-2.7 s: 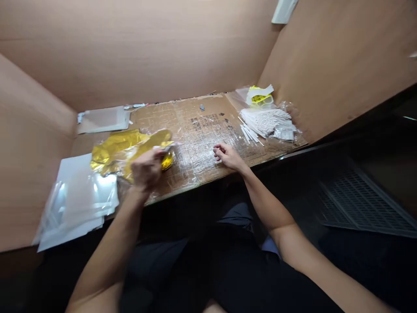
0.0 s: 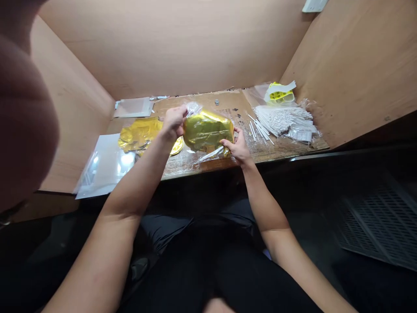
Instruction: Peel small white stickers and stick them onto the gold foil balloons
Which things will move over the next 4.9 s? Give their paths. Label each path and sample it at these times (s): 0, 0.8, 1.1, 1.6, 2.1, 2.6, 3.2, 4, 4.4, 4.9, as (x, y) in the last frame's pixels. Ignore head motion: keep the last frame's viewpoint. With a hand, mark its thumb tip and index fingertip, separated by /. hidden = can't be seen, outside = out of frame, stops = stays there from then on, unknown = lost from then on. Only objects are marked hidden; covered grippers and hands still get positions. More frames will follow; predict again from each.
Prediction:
gold foil balloon stack: (208, 131) (215, 158) (215, 157) (216, 166) (213, 165) (211, 163) (215, 162) stops
clear plastic balloon bag: (208, 136) (215, 161) (215, 160) (213, 173) (211, 175) (207, 174) (214, 172) (227, 177) stops
left hand: (186, 108)/(188, 110) (217, 172)/(212, 176) (217, 172)/(212, 173) (226, 149)/(227, 144) (225, 147)/(225, 142) (220, 141)/(221, 141) (219, 139)/(219, 141) (211, 140)/(202, 138) (205, 141)/(198, 143) (204, 141)/(197, 143)
right hand: (222, 141)/(232, 128) (236, 164)/(239, 168) (241, 160)/(241, 165) (242, 162)/(237, 163) (235, 155)/(235, 158) (219, 178)/(223, 179) (217, 187)/(217, 188) (233, 189)/(238, 188) (238, 183)/(237, 190) (251, 174)/(250, 175)

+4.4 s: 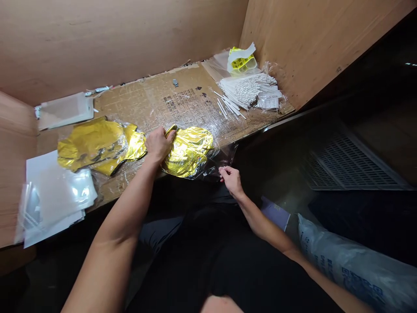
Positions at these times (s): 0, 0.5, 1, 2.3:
gold foil balloon stack: (188, 151) (188, 151) (188, 151) (170, 147)
clear plastic balloon bag: (208, 163) (208, 163) (209, 157) (189, 148)
left hand: (174, 132)/(166, 136) (173, 133)/(166, 137) (173, 132)/(166, 137) (143, 137)/(141, 142)
right hand: (219, 168)/(220, 174) (229, 155)/(229, 156) (225, 151)/(224, 154) (185, 144)/(191, 146)

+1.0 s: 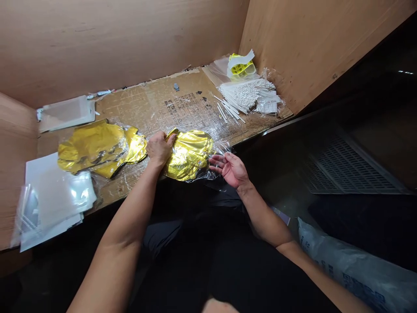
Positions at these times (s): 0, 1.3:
gold foil balloon stack: (188, 154) (170, 150)
clear plastic balloon bag: (208, 160) (189, 151)
left hand: (173, 136)/(167, 140) (144, 140)/(141, 146)
right hand: (225, 155)/(223, 157) (185, 147)/(191, 150)

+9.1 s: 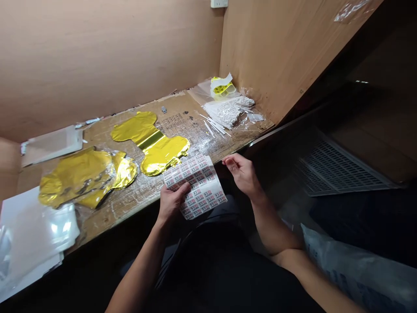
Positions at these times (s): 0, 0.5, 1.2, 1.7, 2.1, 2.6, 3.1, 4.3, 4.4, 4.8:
white printed sticker sheet: (195, 186) (200, 190) (202, 183) (182, 185) (186, 209) (188, 201) (167, 209) (142, 139) (144, 144) (146, 151)
stack of white sticker sheets: (199, 190) (203, 192) (217, 192) (255, 152) (280, 126) (243, 125) stops
left hand: (190, 183)/(186, 178) (195, 185)/(192, 180) (194, 180)/(195, 179) (182, 189)/(178, 185) (182, 209)/(178, 203) (181, 223)/(178, 199) (158, 220)/(153, 211) (129, 152)/(134, 138) (130, 147)/(134, 139) (128, 141)/(141, 142)
right hand: (225, 167)/(221, 171) (217, 175)/(221, 180) (222, 184)/(219, 177) unknown

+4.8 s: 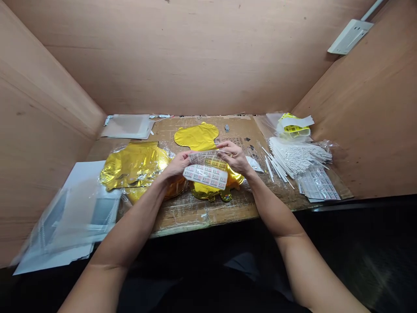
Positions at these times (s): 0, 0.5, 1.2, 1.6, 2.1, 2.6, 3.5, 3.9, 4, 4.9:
white printed sticker sheet: (207, 170) (214, 163) (212, 143) (212, 169) (205, 174) (206, 177) (206, 177) (202, 175) stops
left hand: (200, 157)/(202, 156) (202, 173)/(205, 156) (202, 157)/(191, 143) (204, 166)/(199, 156) (203, 158)/(197, 160) (203, 159)/(199, 162) (201, 155)/(197, 157) (200, 158)/(196, 161) (197, 153)/(191, 156) (194, 152)/(193, 154)
right hand: (217, 155)/(216, 157) (226, 143)/(226, 152) (217, 158)/(212, 145) (217, 158)/(218, 149) (212, 161)/(212, 159) (211, 165)/(213, 168) (208, 164)/(213, 166) (211, 161)/(210, 162) (209, 161)/(207, 161) (209, 160)/(207, 160)

